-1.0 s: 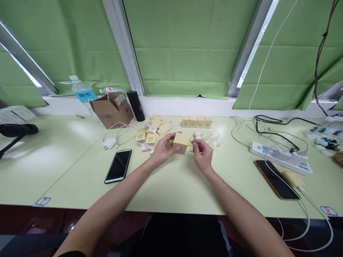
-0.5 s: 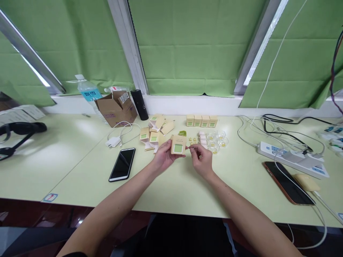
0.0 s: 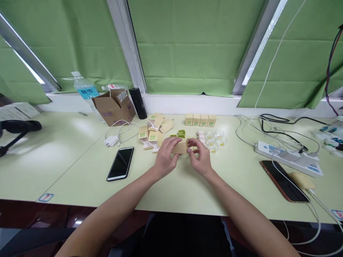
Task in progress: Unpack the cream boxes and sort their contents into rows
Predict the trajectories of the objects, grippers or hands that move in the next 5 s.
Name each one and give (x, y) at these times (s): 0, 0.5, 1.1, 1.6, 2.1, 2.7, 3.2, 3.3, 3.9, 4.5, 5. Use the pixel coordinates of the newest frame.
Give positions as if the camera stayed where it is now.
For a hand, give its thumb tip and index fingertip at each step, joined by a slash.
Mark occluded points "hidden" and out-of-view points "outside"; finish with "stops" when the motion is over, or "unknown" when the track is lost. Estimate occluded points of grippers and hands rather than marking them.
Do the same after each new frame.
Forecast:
tan cream carton with green label: (180, 147) (181, 148) (182, 149) (181, 149) (181, 148) (183, 145) (182, 146) (182, 145) (180, 148) (175, 139) (171, 138)
green plastic holder: hidden hidden hidden hidden hidden hidden hidden hidden hidden (196, 140) (185, 156)
clear plastic cover: hidden hidden hidden hidden hidden hidden hidden hidden hidden (191, 144) (184, 162)
left hand: (179, 151)/(182, 140) (176, 153)/(183, 143) (180, 154)/(184, 143) (177, 153)/(183, 142) (179, 153)/(182, 142) (179, 152)/(181, 144) (179, 152)/(182, 137) (178, 151)/(182, 136) (177, 152)/(187, 141) (170, 147)/(174, 132) (173, 141)/(167, 129)
right hand: (187, 149)/(188, 141) (185, 152)/(188, 139) (188, 150)/(191, 138) (186, 152)/(190, 137) (190, 151)/(194, 136) (197, 141)/(200, 134) (197, 146)/(187, 146) (195, 147)/(186, 146) (185, 148)/(185, 148) (200, 137)/(201, 141) (188, 154)/(187, 155)

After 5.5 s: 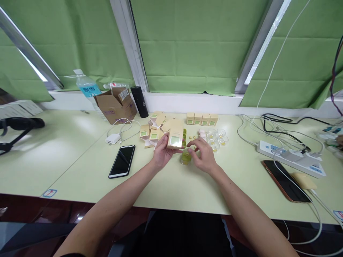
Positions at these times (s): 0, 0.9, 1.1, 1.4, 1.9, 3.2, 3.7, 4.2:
tan cream carton with green label: (175, 138) (187, 140) (189, 140) (187, 138) (185, 140) (187, 138) (188, 140) (190, 144)
left hand: (168, 136)/(175, 133) (175, 143)/(175, 134) (183, 150)/(180, 137) (183, 150)/(180, 136) (183, 151)/(179, 135) (185, 149)/(180, 136) (182, 146)/(180, 138) (185, 147)/(180, 149)
right hand: (188, 149)/(187, 148) (192, 143)/(190, 137) (194, 140)/(192, 135) (192, 142)/(190, 136) (188, 146)/(190, 136) (190, 141)/(195, 136) (189, 142)/(192, 137) (189, 144)/(192, 140)

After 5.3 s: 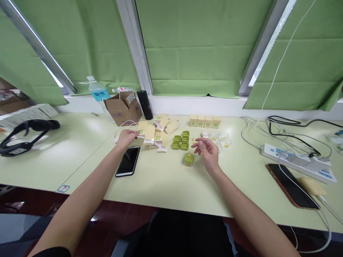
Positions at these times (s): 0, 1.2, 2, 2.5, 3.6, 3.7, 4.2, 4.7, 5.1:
green plastic holder: (189, 158) (189, 158) (189, 158) (189, 157) (176, 143) (176, 145) (179, 146) (181, 147) (180, 148)
clear plastic cover: (189, 163) (189, 163) (189, 163) (189, 161) (190, 151) (192, 148) (233, 145) (229, 153) (227, 152)
right hand: (199, 140)/(196, 142) (197, 142)/(194, 142) (197, 144)/(196, 145) (197, 157)/(192, 153) (188, 155)/(188, 148) (190, 152)/(190, 145) (229, 149)/(232, 143) (232, 152)/(233, 144) (193, 152)/(189, 150)

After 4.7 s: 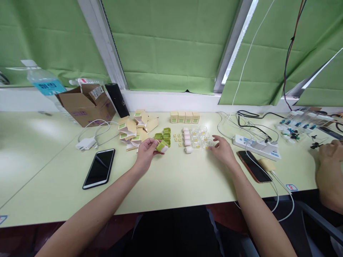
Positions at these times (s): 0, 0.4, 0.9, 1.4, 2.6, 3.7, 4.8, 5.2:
pale pink cream capsule: (165, 148) (165, 149) (164, 151) (168, 147) (166, 148) (168, 147) (190, 131) (193, 131)
left hand: (161, 140)/(157, 145) (162, 143)/(159, 147) (163, 145)/(161, 149) (166, 148)/(166, 140) (163, 150)/(166, 144) (165, 148)/(167, 143) (164, 149)/(163, 140) (163, 149)/(163, 140)
right hand: (210, 145)/(211, 137) (175, 149)/(171, 147) (168, 153)/(161, 148) (170, 150)/(166, 143) (169, 151)/(162, 144) (170, 149)/(166, 143) (189, 135)/(190, 129) (191, 133)/(192, 128)

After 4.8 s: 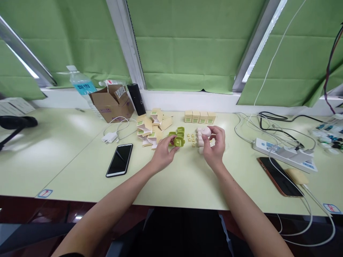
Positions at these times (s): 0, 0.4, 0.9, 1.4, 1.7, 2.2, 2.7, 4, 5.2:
pale pink cream capsule: (206, 131) (208, 132) (201, 152) (204, 157) (204, 158) (204, 158) hidden hidden hidden
right hand: (204, 136)/(206, 129) (206, 133)/(208, 129) (202, 154)/(199, 150) (205, 160)/(203, 155) (206, 160)/(206, 155) (208, 159)/(210, 154) (181, 149)/(184, 137) (179, 150)/(182, 139) (180, 149)/(182, 136)

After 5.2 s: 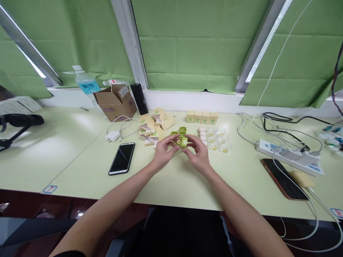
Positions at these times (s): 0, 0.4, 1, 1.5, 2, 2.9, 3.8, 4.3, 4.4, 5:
green plastic holder: (183, 142) (181, 142) (182, 148) (181, 145) (172, 136) (171, 134) (175, 127) stops
small yellowish clip: hidden hidden (183, 146) (186, 144) (190, 143) (195, 145) stops
left hand: (181, 146)/(180, 136) (176, 143)/(182, 140) (180, 144)/(185, 148) (177, 140)/(181, 145) (171, 137)/(169, 132) (175, 139)/(168, 134) (173, 131)/(173, 131) (173, 124)/(176, 125) (173, 124)/(176, 125) (181, 153)/(180, 158)
right hand: (182, 148)/(184, 136) (179, 151)/(183, 139) (186, 147)/(180, 148) (190, 144)/(186, 144) (195, 142)/(191, 145) (203, 139)/(197, 139) (169, 175)/(169, 178) (169, 175)/(170, 178) (169, 175)/(170, 178) (171, 173)/(173, 175)

